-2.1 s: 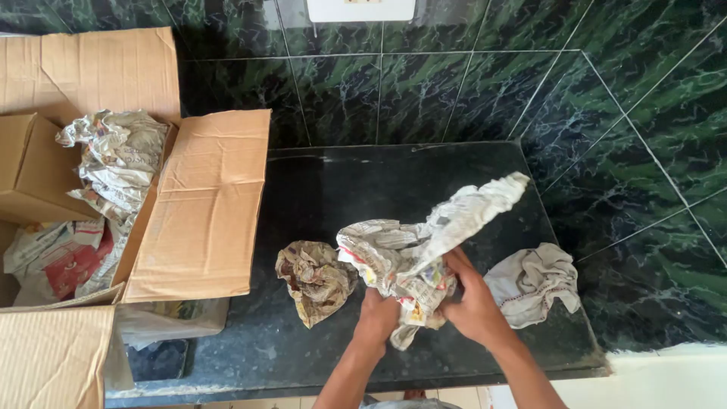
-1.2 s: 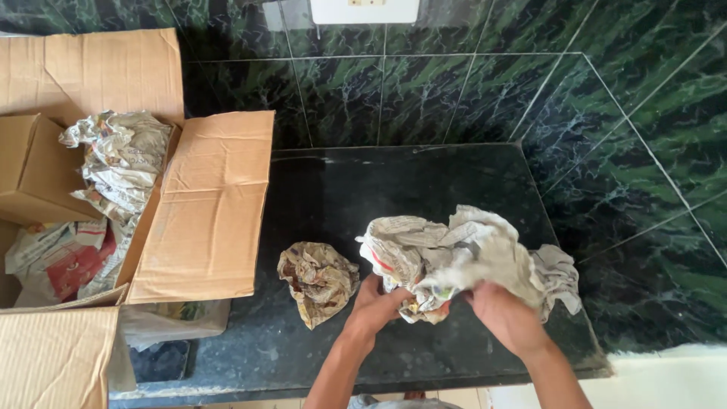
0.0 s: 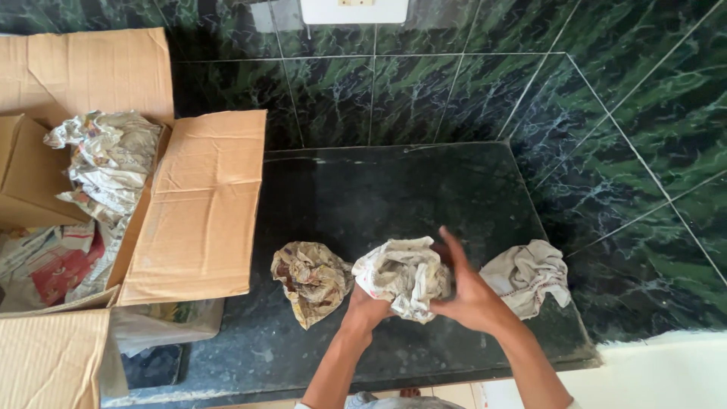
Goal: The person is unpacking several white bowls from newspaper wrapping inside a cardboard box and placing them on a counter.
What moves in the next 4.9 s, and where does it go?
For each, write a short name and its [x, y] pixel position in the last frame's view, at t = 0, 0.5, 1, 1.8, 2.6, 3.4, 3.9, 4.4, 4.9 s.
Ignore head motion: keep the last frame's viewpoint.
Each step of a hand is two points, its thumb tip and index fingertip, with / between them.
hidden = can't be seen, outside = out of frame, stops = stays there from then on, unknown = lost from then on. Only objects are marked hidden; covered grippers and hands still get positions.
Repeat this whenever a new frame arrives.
white crumpled newspaper bundle: [402, 278] [405, 284] [413, 293] [414, 280] [413, 273] [459, 234] [497, 191] [508, 173] [504, 184]
left hand: [405, 280]/[395, 260] [401, 299]/[399, 262] [422, 300]/[406, 264] [404, 290]/[401, 267] [413, 283]/[405, 263] [435, 266]/[421, 251] unknown
right hand: [425, 303]/[440, 227] [419, 292]/[418, 267] [424, 288]/[426, 266] [418, 302]/[420, 268] [425, 286]/[418, 254] [446, 257]/[462, 211] [478, 207]/[499, 174] [488, 194]/[512, 154] [412, 238]/[416, 210]

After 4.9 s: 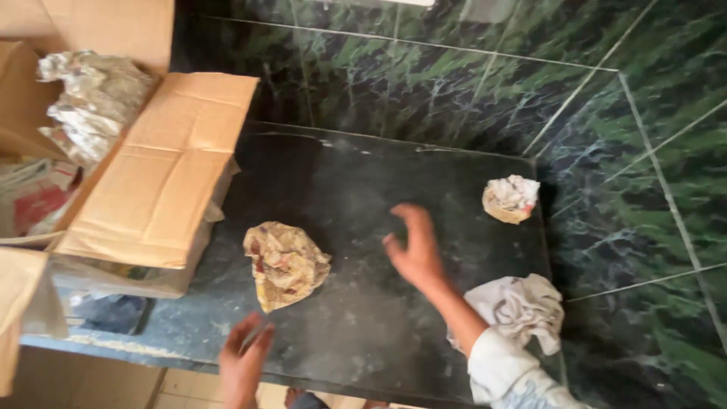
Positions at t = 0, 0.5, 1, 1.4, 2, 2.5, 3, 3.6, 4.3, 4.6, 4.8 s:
brownish newspaper sheet with yellow and red ad: [285, 264] [306, 257] [329, 275] [343, 265] [347, 279] [352, 291] [365, 296] [360, 286] [341, 290] [340, 293] [331, 298]
left hand: [271, 329]/[261, 314] [310, 263]/[300, 250] [332, 276]/[325, 265] [333, 273]/[333, 270] [335, 282]/[339, 278] [344, 292]/[345, 279] [336, 287]/[344, 275] [307, 243]/[300, 205] [334, 289]/[351, 278] [319, 289]/[337, 280] [307, 290]/[329, 281]
right hand: [395, 235]/[405, 207] [316, 269]/[334, 245] [346, 273]/[357, 267] [417, 279]/[415, 274] [368, 286]/[382, 261] [365, 286]/[390, 276] [392, 291]/[383, 284] [408, 303]/[388, 304] [358, 288]/[374, 274] [377, 271]/[368, 271] [382, 267]/[380, 256]

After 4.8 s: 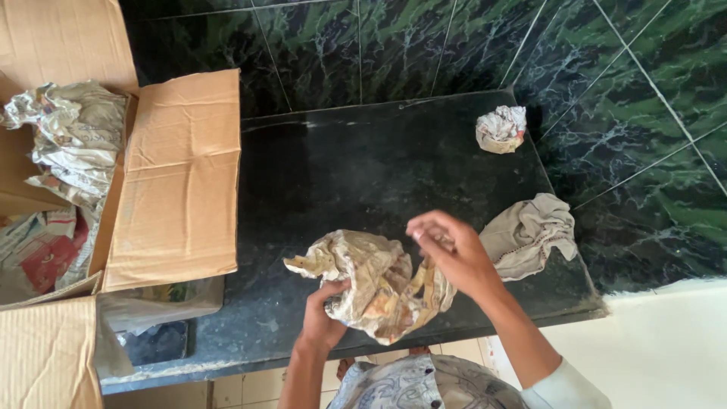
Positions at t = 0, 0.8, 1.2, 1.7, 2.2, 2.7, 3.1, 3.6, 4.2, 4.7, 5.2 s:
brownish newspaper sheet with yellow and red ad: [369, 284] [379, 281] [393, 276] [372, 253] [377, 258] [381, 248] [399, 261] [409, 255] stops
white bowl with yellow pattern: hidden hidden [345, 266] [350, 263] [341, 266] [355, 263] [371, 276] [366, 282] [357, 281] [351, 281] [349, 280]
left hand: [342, 284]/[358, 269] [314, 272]/[350, 271] [329, 274]/[345, 270] [340, 285]/[340, 267] [331, 277]/[341, 270] [345, 282]/[344, 263] [360, 290]/[361, 266] [361, 284]/[349, 267] [353, 296]/[349, 279] [348, 290]/[346, 287] [352, 287]/[346, 286]
right hand: [414, 237]/[407, 228] [417, 250]/[415, 223] [482, 249]/[464, 233] [383, 303]/[352, 261] [412, 304]/[412, 300] [399, 269]/[387, 258] [381, 280]/[381, 264] [377, 285]/[377, 274] [366, 282]/[367, 274] [362, 284]/[364, 276] [356, 282]/[361, 274]

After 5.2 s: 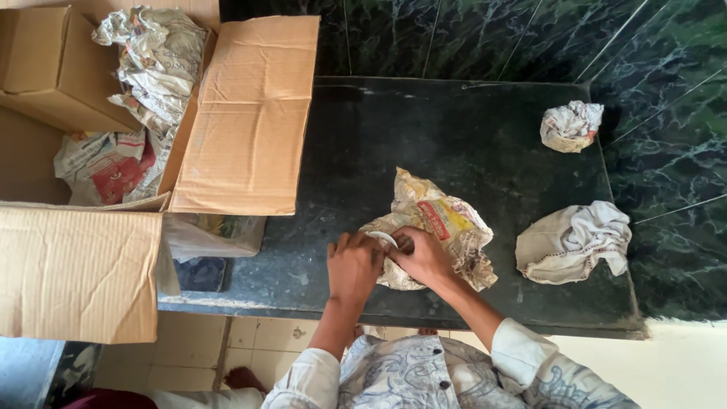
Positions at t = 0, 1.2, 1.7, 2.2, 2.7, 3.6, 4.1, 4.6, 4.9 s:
brownish newspaper sheet with yellow and red ad: [434, 233] [420, 234] [415, 236] [410, 237] [412, 235] [431, 251] [442, 261] [441, 272] [425, 279]
white bowl with yellow pattern: [379, 245] [383, 245] [380, 247] [380, 246] [396, 226] [404, 285] [440, 288] [465, 271] [510, 216]
left hand: [383, 253]/[376, 250] [327, 264]/[324, 235] [341, 302]/[356, 290] [296, 297]/[300, 297] [326, 263]/[365, 256] [368, 242]/[406, 258] [417, 245]/[450, 262] [404, 271]/[418, 272] [383, 272]/[394, 281]
right hand: [387, 248]/[392, 241] [391, 245]/[396, 237] [394, 247]/[396, 234] [394, 243]/[396, 233] [409, 234]/[404, 224] [418, 274]/[415, 256] [452, 280]/[446, 264] [478, 265]/[477, 250] [522, 224]/[523, 214]

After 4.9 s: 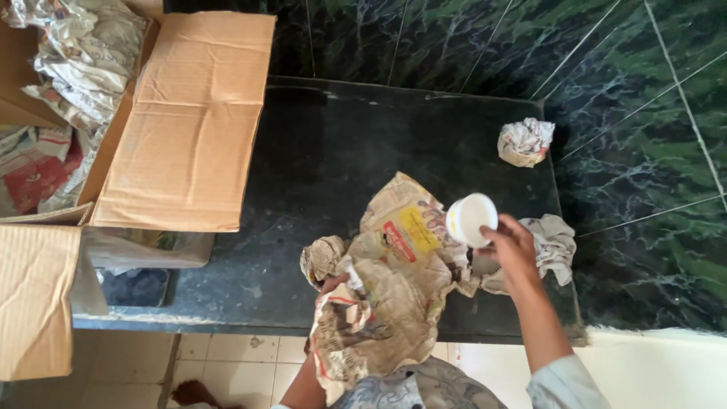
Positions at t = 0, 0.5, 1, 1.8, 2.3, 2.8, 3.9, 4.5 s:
brownish newspaper sheet with yellow and red ad: [389, 282] [381, 272] [395, 263] [380, 213] [391, 222] [421, 227] [364, 223] [364, 223]
small crumpled brownish newspaper wrap: [323, 260] [323, 260] [323, 260] [323, 260] [323, 267] [331, 266] [335, 268] [279, 260]
white bowl with yellow pattern: [473, 220] [494, 181] [500, 166] [486, 169] stops
white bowl with yellow pattern: hidden hidden hidden hidden hidden hidden [405, 280] [446, 223]
left hand: [347, 274]/[358, 284] [321, 276]/[334, 271] [346, 266]/[354, 258] [318, 233]/[353, 237] [313, 272]/[301, 254] [310, 260]/[309, 254] [305, 257]/[306, 251] [335, 254]/[305, 214]
right hand: [483, 228]/[484, 219] [499, 194]/[504, 187] [496, 179]/[512, 178] [366, 279]/[366, 272] [347, 255]/[352, 251] [351, 265]/[353, 254] [416, 260]/[404, 258] [457, 220]/[457, 219]

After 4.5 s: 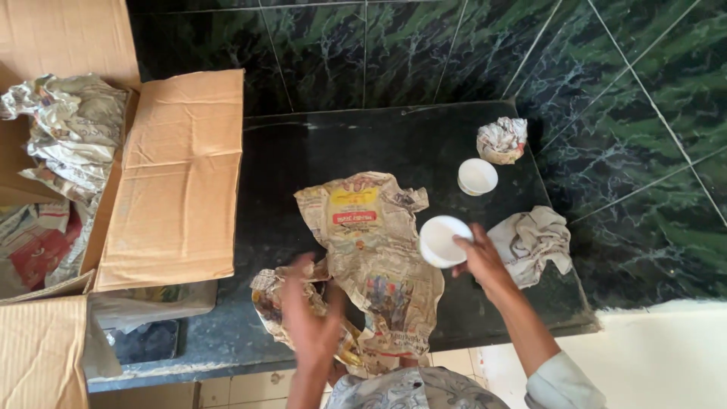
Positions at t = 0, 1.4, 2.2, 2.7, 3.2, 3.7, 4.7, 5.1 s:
white bowl with yellow pattern: [445, 241] [386, 248] [382, 241] [385, 250] [386, 254] [411, 234] [450, 212] [449, 215]
left hand: [339, 293]/[304, 258] [385, 269]/[356, 233] [380, 269]/[356, 231] [355, 262]/[364, 243] [393, 283]/[390, 264] [379, 285]/[380, 252] [377, 322]/[365, 280] [378, 318]/[364, 279]
right hand: [455, 237]/[455, 235] [416, 248]/[403, 224] [393, 282]/[401, 223] [422, 246]/[382, 266] [408, 257]/[395, 241] [415, 264]/[420, 252] [466, 239]/[457, 220] [477, 207]/[485, 185]

